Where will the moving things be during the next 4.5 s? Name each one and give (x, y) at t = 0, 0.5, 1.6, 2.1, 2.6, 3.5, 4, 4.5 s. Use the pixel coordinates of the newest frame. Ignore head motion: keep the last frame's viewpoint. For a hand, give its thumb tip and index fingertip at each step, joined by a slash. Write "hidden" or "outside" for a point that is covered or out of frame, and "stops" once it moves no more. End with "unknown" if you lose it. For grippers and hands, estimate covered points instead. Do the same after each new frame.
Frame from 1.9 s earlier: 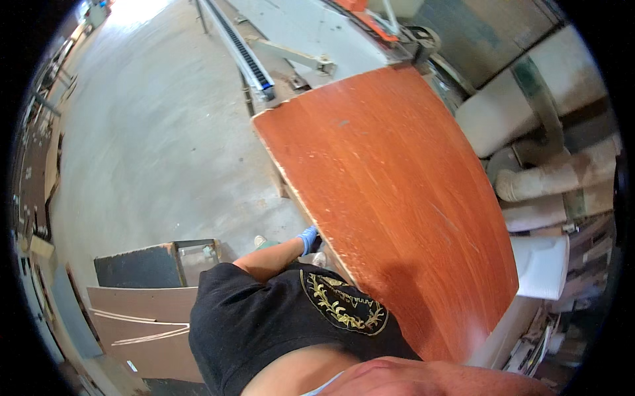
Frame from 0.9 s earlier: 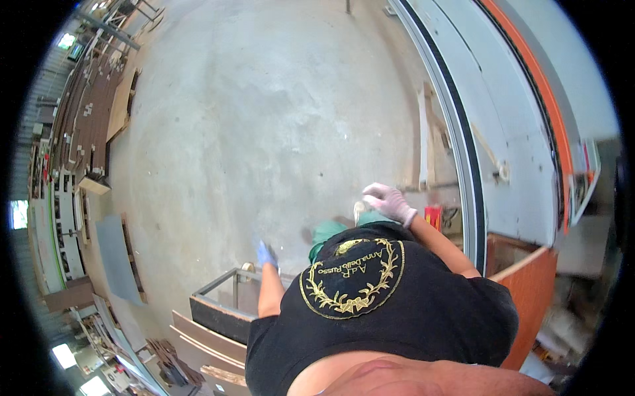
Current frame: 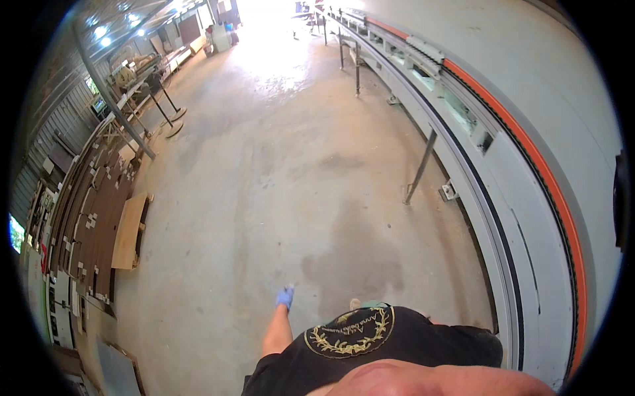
left hand: (293, 285)/(287, 289) (221, 248)/(218, 249) (244, 104)/(242, 108) (252, 110)/(250, 115) (263, 84)/(262, 87) (268, 75)/(267, 77) (270, 76)/(269, 79) (272, 71)/(271, 73)
right hand: (402, 318)/(406, 317) (301, 215)/(308, 221) (295, 123)/(299, 127) (286, 79)/(288, 81) (300, 88)/(301, 91) (281, 29)/(280, 28) unknown

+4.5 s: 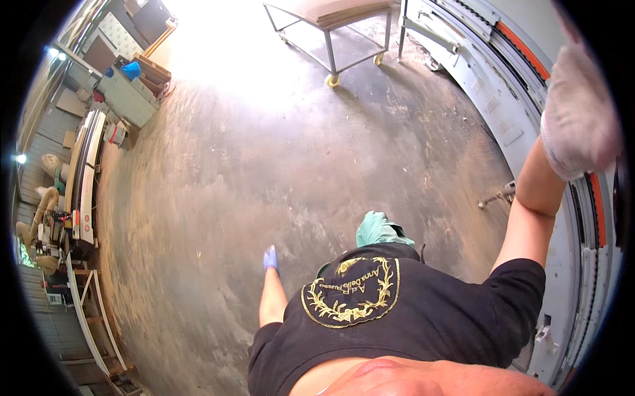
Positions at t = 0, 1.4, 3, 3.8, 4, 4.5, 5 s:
wheeled cart with brown board top: (327, 14) (294, 1) (301, 9) (305, 1) (308, 1) (313, 0) (331, 2)
left hand: (274, 246)/(271, 247) (235, 74)/(236, 76) (244, 15)/(244, 16) (300, 1)/(302, 2) outside/(311, 1) outside outside/(354, 1)

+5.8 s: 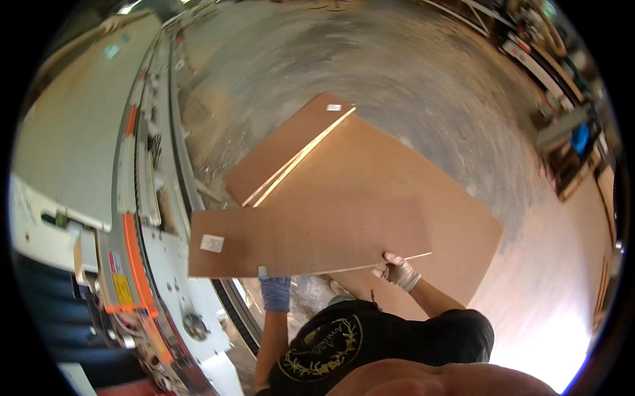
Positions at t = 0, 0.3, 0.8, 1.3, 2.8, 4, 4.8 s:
narrow brown labeled panel: (310, 238) (250, 314) (220, 341) (203, 327) (161, 67) stops
narrow brown labeled panel: (288, 147) (288, 147) (288, 147) (288, 147) (315, 187) (242, 310) (222, 275)
left hand: (260, 266)/(267, 256) (237, 333)/(240, 322) (207, 341)/(210, 335) (200, 334)/(204, 329) (301, 267)/(293, 266) (218, 343)/(221, 335) (184, 307)/(187, 299)
right hand: (389, 253)/(379, 247) (392, 239)/(379, 236) (320, 292)/(315, 287) (305, 276)/(306, 275) (317, 263)/(321, 269) (312, 281)/(307, 282) (260, 275)/(257, 277)

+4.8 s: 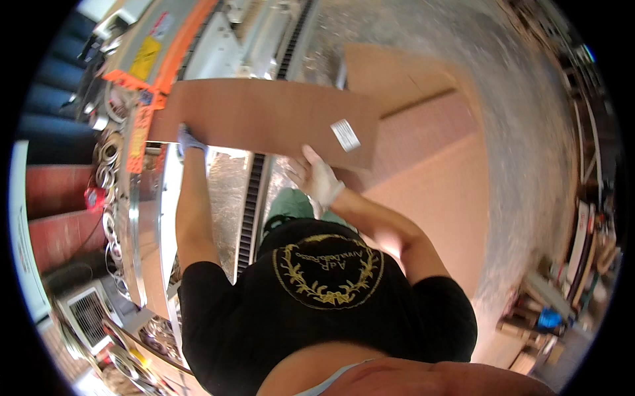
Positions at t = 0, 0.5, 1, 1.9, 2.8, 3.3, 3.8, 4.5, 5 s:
narrow brown labeled panel: (266, 117) outside stops
narrow brown labeled panel: (412, 137) (409, 138) (408, 141) (261, 159) outside stops
narrow brown labeled panel: hidden hidden hidden (417, 138) (414, 143) (404, 139) (309, 161) (262, 140) (273, 136)
left hand: (182, 122)/(191, 116) (332, 178)/(323, 170) (334, 170)/(329, 160) (198, 161)/(200, 160) (284, 152)/(281, 144) (336, 185)/(333, 178) (172, 201)/(175, 193) (182, 151)/(190, 146) (187, 136)/(198, 129)
right hand: (307, 148)/(296, 146) (373, 183)/(375, 182) (368, 185)/(360, 181) (338, 183)/(322, 184) (370, 168)/(362, 162) (411, 165)/(403, 159) (386, 185)/(375, 172) (376, 180)/(366, 171) (377, 167)/(369, 167)

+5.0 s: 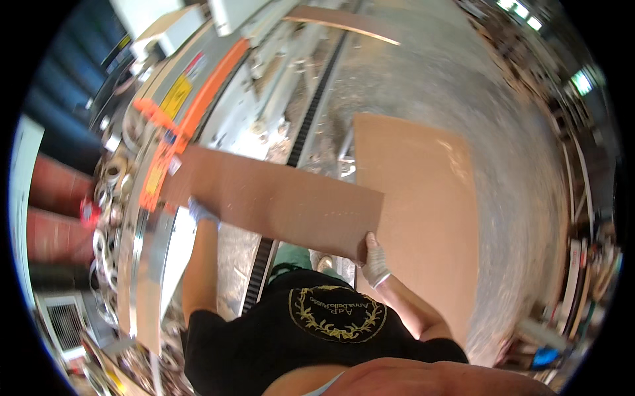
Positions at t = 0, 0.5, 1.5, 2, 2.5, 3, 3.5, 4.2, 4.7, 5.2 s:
wheeled cart with brown board top: (417, 218) (427, 227) (438, 204) (443, 199) (457, 158) (463, 121) (467, 86) (463, 46) (459, 30) (451, 16)
narrow brown labeled panel: (273, 201) outside stops
left hand: (192, 192)/(202, 186) (228, 161)/(214, 160) (327, 211)/(326, 190) (366, 239)/(382, 221) (405, 225)/(417, 202) (417, 165)/(426, 147) (431, 109)/(435, 97) (437, 57)/(437, 50) (436, 34)/(436, 29) (434, 20)/(434, 17)
right hand: (370, 233)/(362, 233) (358, 225)/(369, 216) (379, 179)/(390, 169) (407, 274)/(421, 293) (424, 233)/(436, 232) (469, 197)/(478, 182) (479, 141)/(482, 129) (474, 80)/(475, 73) (467, 53)/(467, 49) (462, 35)/(463, 33)

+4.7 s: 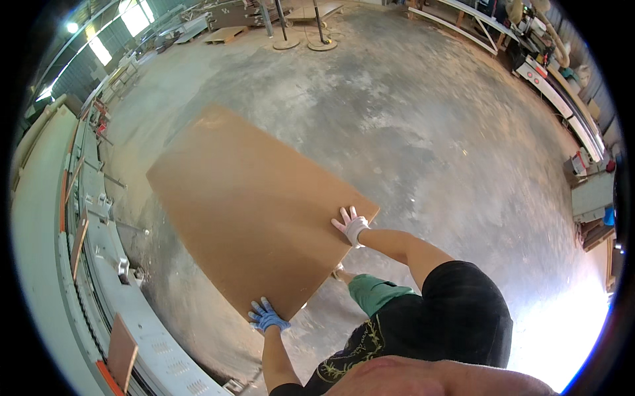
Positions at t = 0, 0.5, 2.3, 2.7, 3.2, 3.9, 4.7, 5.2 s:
wheeled cart with brown board top: (256, 206) (184, 148) (129, 92) (125, 89) (121, 87) (117, 85) stops
left hand: (291, 325)/(262, 299) (200, 231)/(187, 212) (127, 114)/(125, 112) (123, 109)/(122, 107) (119, 105)/(118, 104) (120, 92)/(118, 93) (129, 80)/(126, 84) (129, 82)/(127, 87)
right hand: (356, 243)/(333, 222) (251, 165)/(239, 148) (146, 90)/(147, 87) (139, 87)/(141, 84) (132, 85)/(134, 83) (129, 84)/(132, 82) (148, 62)/(150, 61) (164, 61)/(167, 60)

